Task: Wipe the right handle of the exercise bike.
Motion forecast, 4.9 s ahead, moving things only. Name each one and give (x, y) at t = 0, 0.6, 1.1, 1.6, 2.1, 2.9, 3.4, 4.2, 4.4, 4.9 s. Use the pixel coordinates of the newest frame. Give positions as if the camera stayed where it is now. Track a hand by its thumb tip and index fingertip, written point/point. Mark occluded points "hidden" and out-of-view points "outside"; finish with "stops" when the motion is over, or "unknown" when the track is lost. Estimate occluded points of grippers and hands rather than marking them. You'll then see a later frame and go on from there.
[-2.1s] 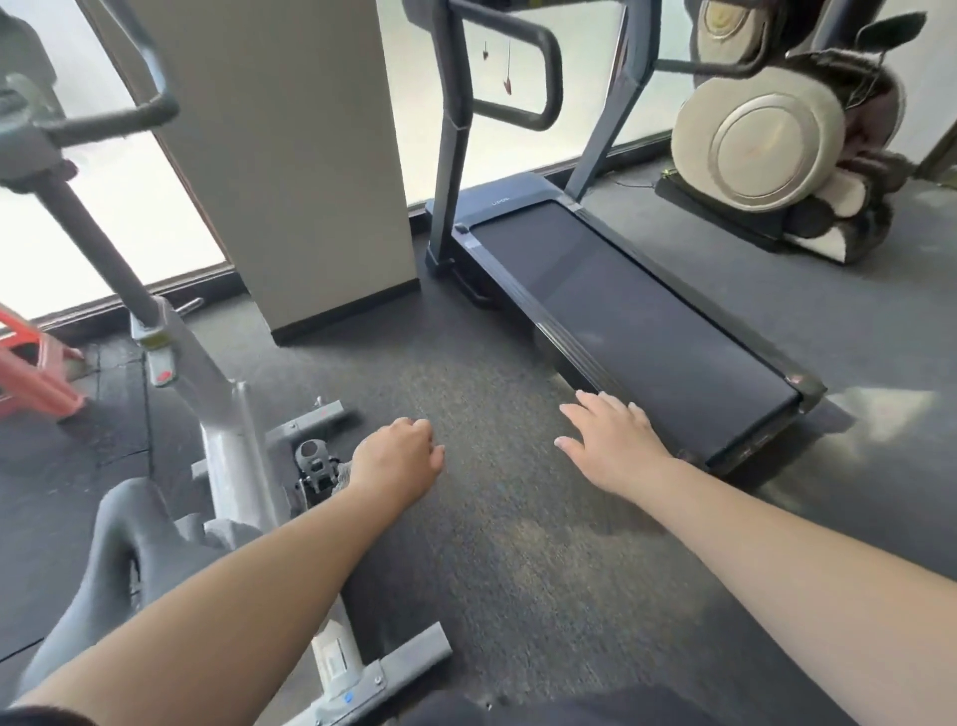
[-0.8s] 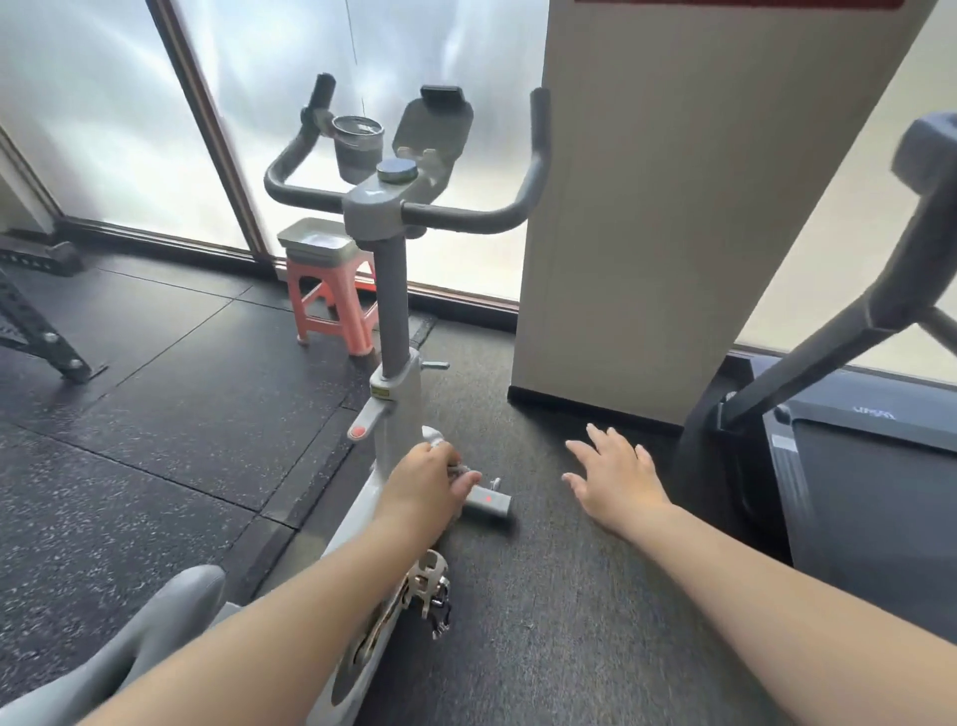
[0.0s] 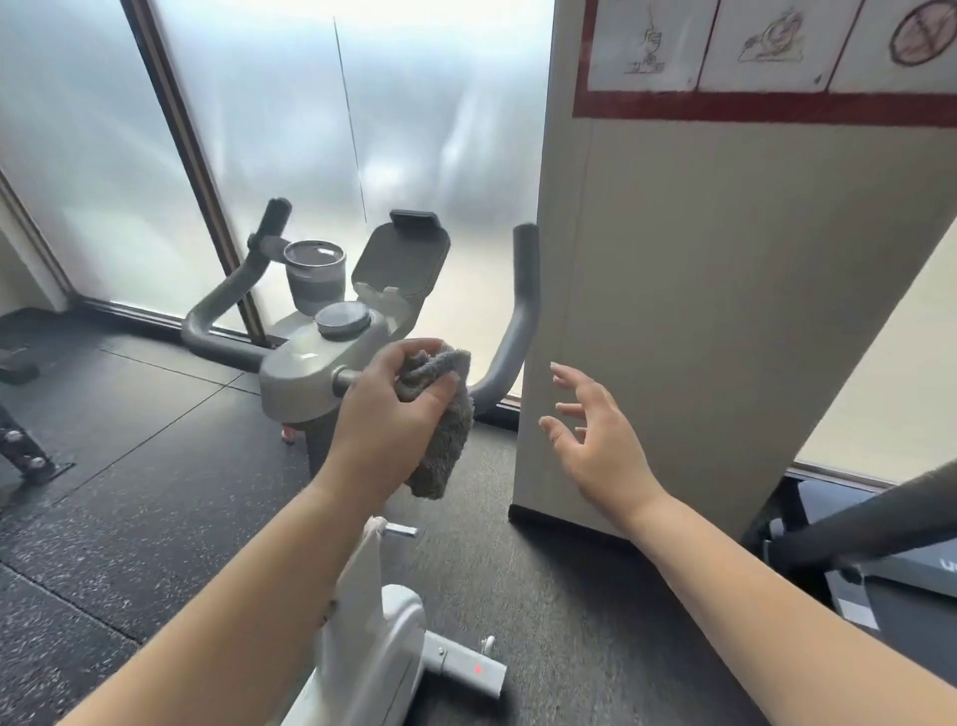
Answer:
small gray towel: (440, 416) (476, 294) (508, 217) (532, 284) (516, 272) (520, 311) (523, 303) (486, 363) (489, 322) (483, 359)
left hand: (453, 372)/(443, 343) (484, 274)/(474, 245) (518, 220)/(521, 196) (518, 290)/(545, 269) (512, 284)/(526, 264) (501, 312)/(535, 304) (506, 303)/(541, 290) (463, 359)/(515, 355) (499, 316)/(518, 292) (468, 351)/(516, 352)
right hand: (543, 419)/(550, 365) (558, 290)/(547, 241) (565, 272)/(536, 228) (565, 280)/(538, 229) (565, 283)/(538, 228) (557, 292)/(539, 236) (542, 295)/(539, 243) (530, 337)/(534, 293) (536, 337)/(536, 293) (529, 338)/(530, 304)

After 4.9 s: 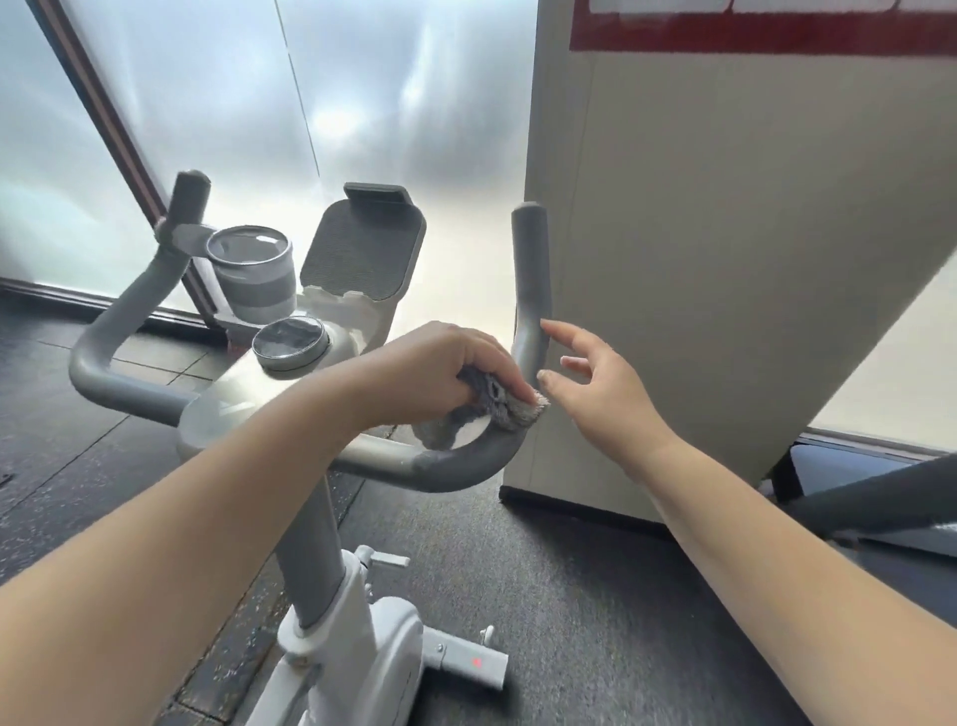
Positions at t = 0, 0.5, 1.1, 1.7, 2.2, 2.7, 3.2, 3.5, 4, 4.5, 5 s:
small gray towel: (486, 406) (439, 454) (318, 431) (359, 447) (333, 437) (473, 426) (438, 313) (500, 269) (506, 270) (490, 348) (501, 329)
left hand: (464, 393)/(532, 396) (410, 430)/(463, 462) (293, 400)/(317, 445) (335, 415)/(369, 458) (312, 412)/(354, 446) (448, 414)/(492, 410) (449, 270)/(456, 268) (489, 204)/(502, 232) (494, 201)/(495, 215) (519, 277)/(498, 297) (512, 267)/(501, 284)
right hand: (543, 367)/(542, 318) (509, 408)/(526, 355) (504, 412)/(520, 362) (504, 412)/(520, 363) (504, 411)/(521, 361) (527, 376)/(534, 334) (539, 288)/(542, 249) (541, 262)/(541, 222) (542, 265)/(539, 225) (543, 266)/(540, 225) (538, 305)/(542, 260)

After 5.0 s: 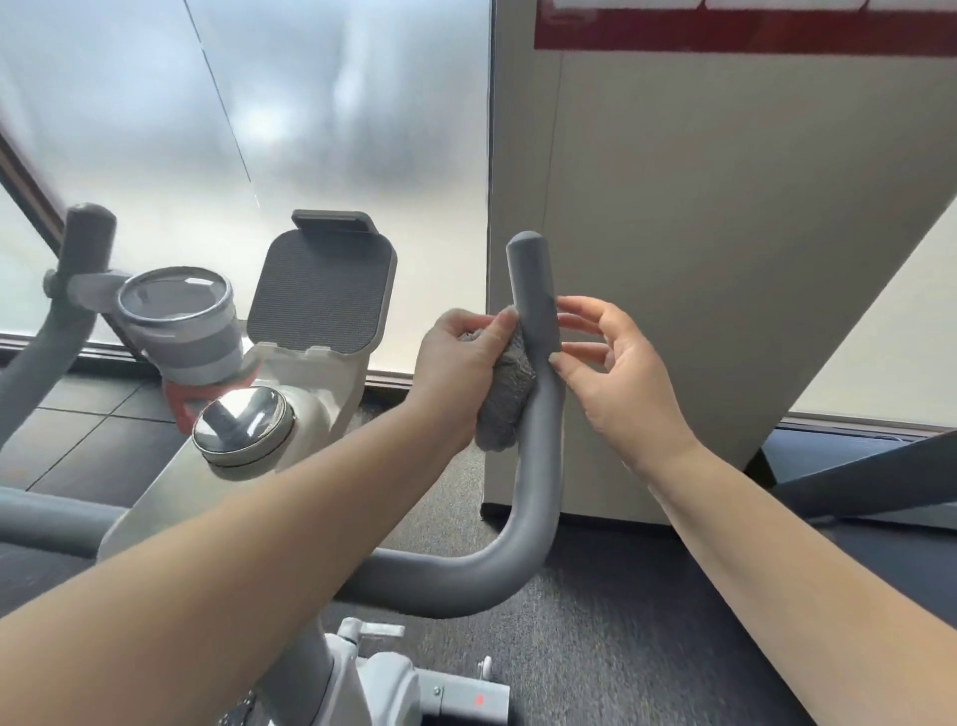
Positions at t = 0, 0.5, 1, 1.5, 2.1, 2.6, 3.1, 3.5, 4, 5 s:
small gray towel: (507, 383) (476, 501) (436, 541) (334, 544) (308, 545) (475, 538) (458, 435) (431, 454) (497, 416) (574, 301)
left hand: (515, 310)/(502, 329) (533, 427)/(501, 446) (521, 531)/(494, 516) (397, 545)/(392, 532) (378, 507)/(353, 518) (503, 498)/(478, 519) (443, 351)/(450, 355) (422, 388)/(428, 400) (485, 459)/(471, 391) (528, 289)/(527, 214)
right hand: (551, 354)/(552, 301) (551, 384)/(551, 339) (546, 445)/(556, 406) (540, 462)/(547, 422) (541, 462)/(550, 421) (542, 465)/(552, 422) (467, 471)/(481, 447) (427, 484)/(437, 440) (486, 417)/(522, 359) (567, 304)/(560, 266)

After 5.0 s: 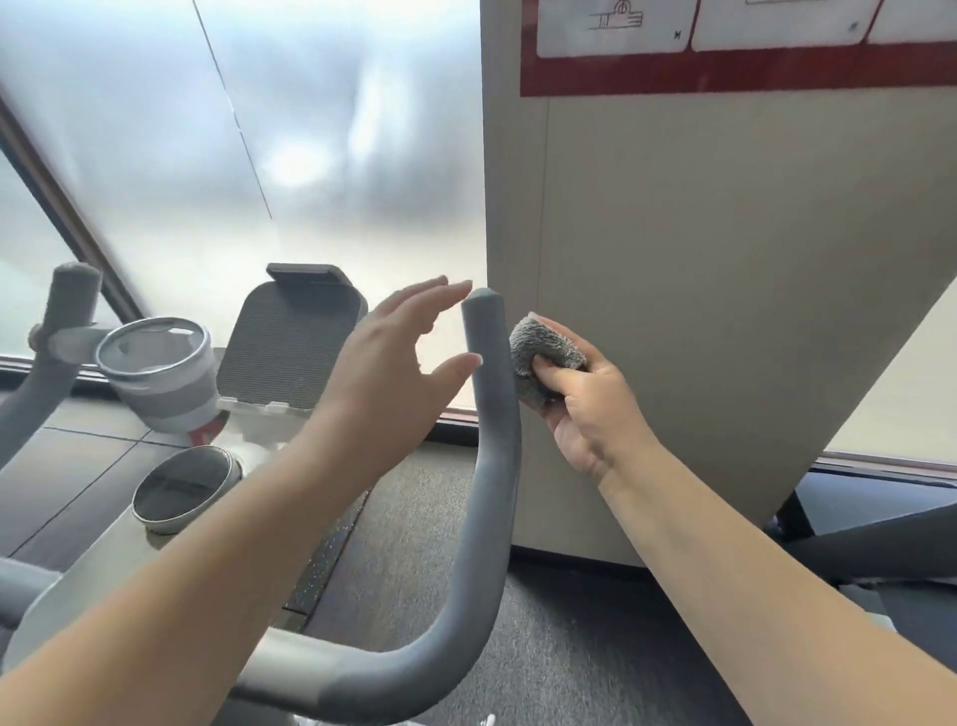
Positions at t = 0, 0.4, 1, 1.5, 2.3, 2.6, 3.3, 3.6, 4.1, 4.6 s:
small gray towel: (540, 358) (530, 348) (521, 359) (527, 467) (473, 707) outside outside outside outside outside
left hand: (475, 352)/(473, 274) (486, 347)/(476, 283) (493, 357)/(475, 283) (427, 463)/(446, 402) (197, 627)/(221, 595) (193, 620)/(219, 607) (189, 621)/(215, 610) (188, 620)/(214, 605) (188, 625)/(212, 614) (190, 622)/(216, 607)
right hand: (532, 360)/(524, 321) (517, 320)/(512, 327) (505, 309)/(516, 340) (514, 409)/(540, 450) (504, 620)/(510, 700) (463, 668)/outside (250, 718)/(310, 675) (178, 688)/(215, 643) outside/(283, 664) (428, 713)/(490, 697)

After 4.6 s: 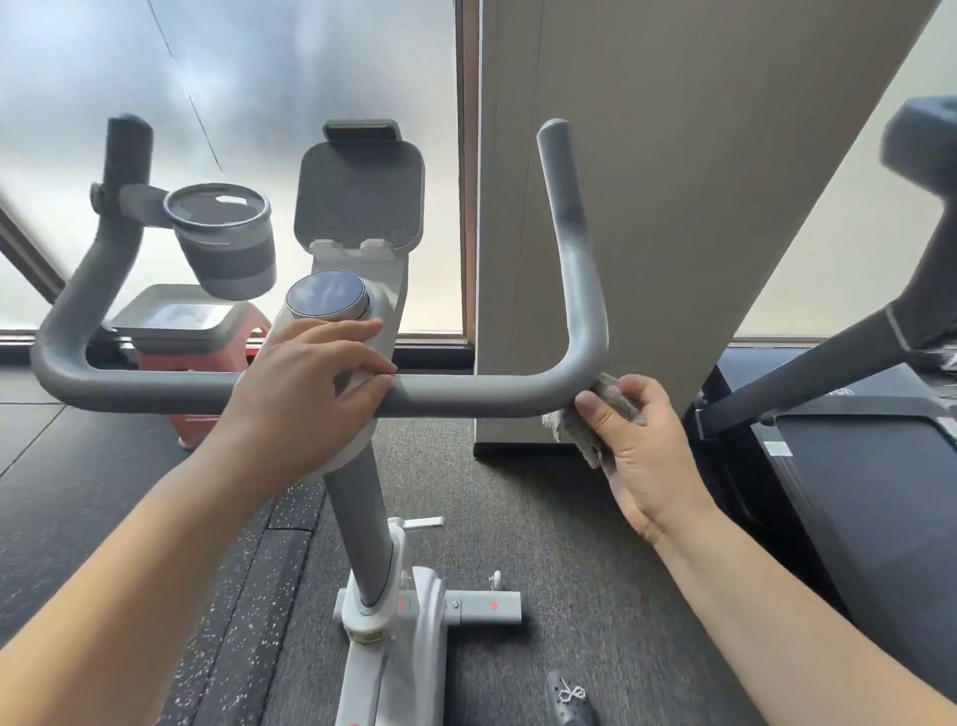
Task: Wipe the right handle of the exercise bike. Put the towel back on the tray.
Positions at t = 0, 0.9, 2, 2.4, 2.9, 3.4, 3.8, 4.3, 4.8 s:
small gray towel: (589, 422) (508, 351) (676, 473) (824, 673) outside outside outside hidden hidden
left hand: (386, 373)/(398, 367) (374, 366)/(388, 340) (474, 489)/(465, 455) (645, 712)/(605, 645) outside outside outside unknown
right hand: (584, 394)/(617, 386) (520, 354)/(487, 362) (656, 458)/(650, 452) (773, 673)/(815, 658) outside outside outside unknown

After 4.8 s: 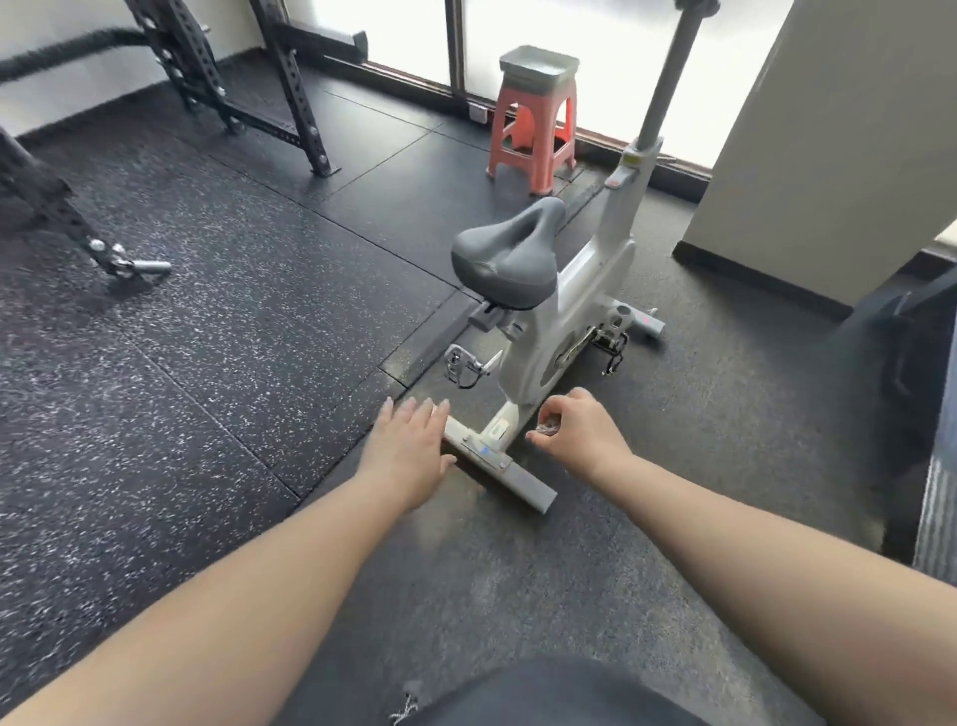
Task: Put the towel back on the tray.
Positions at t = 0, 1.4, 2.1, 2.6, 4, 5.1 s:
small gray towel: (547, 430) (370, 169) (389, 90) (451, 35) outside outside
left hand: (457, 447)/(446, 389) (269, 143)/(261, 105) (320, 58)/(325, 24) (385, 7)/outside outside outside
right hand: (532, 433)/(543, 428) (359, 172)/(369, 171) (379, 91)/(389, 94) (443, 34)/(451, 37) outside outside

